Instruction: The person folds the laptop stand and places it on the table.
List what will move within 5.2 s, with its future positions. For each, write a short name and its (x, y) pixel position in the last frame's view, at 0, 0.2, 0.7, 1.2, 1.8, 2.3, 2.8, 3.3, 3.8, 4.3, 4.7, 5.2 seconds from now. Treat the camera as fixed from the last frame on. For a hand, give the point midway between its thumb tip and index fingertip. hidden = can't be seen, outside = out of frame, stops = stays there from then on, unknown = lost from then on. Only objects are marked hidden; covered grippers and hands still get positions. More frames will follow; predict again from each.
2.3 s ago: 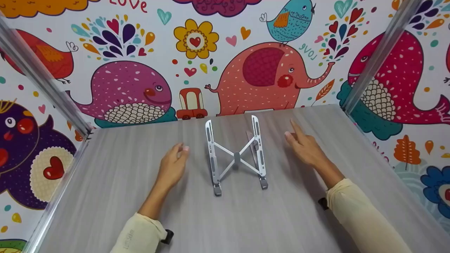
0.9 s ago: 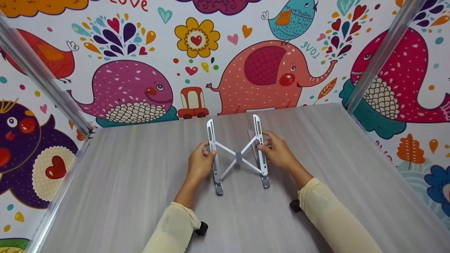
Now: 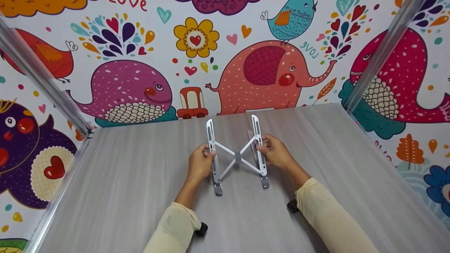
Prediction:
silver folding laptop stand: (238, 157) (238, 157) (237, 156) (238, 154) (237, 151) stops
left hand: (214, 154) (214, 154) (216, 154) (220, 153) (227, 153) (228, 153) (229, 153) (229, 153) (229, 154) (235, 176) stops
right hand: (256, 148) (256, 149) (255, 149) (253, 150) (246, 152) (236, 153) (232, 154) (233, 153) (233, 153) (230, 128) (224, 131) (227, 132)

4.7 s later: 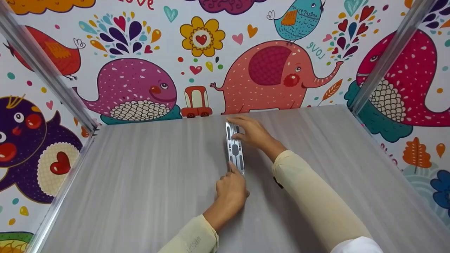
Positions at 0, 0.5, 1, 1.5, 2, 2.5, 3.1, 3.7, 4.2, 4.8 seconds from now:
silver folding laptop stand: (236, 150) (238, 150) (241, 150) (247, 151) (247, 152) (245, 152) stops
left hand: (238, 180) (238, 179) (239, 179) (239, 178) (228, 171) (222, 168) (215, 176) (213, 176) (209, 168) (209, 154)
right hand: (228, 130) (231, 132) (238, 129) (251, 131) (263, 137) (263, 140) (265, 154) (265, 154) (267, 158) (269, 169)

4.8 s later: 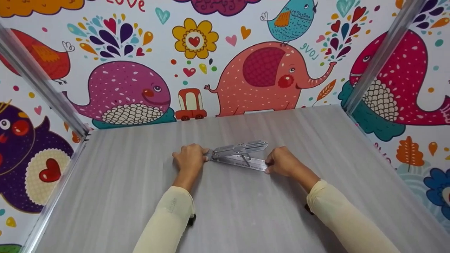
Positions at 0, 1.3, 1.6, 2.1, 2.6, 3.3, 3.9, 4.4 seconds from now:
left hand: (204, 157) (230, 157) (229, 158) (228, 157) (230, 156) (231, 157) (233, 157) (229, 168)
right hand: (265, 171) (265, 171) (265, 175) (261, 187) (255, 195) (243, 199) (242, 198) (245, 170)

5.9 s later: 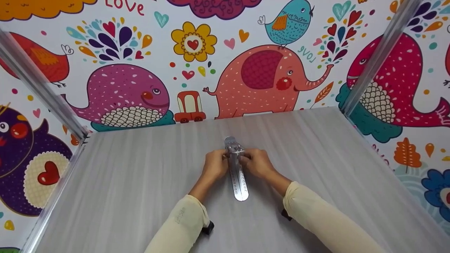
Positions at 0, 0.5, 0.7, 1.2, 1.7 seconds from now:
silver folding laptop stand: (236, 158) (236, 159) (236, 162) (236, 166) (236, 169)
right hand: (240, 162) (236, 152) (235, 156) (236, 164) (236, 167)

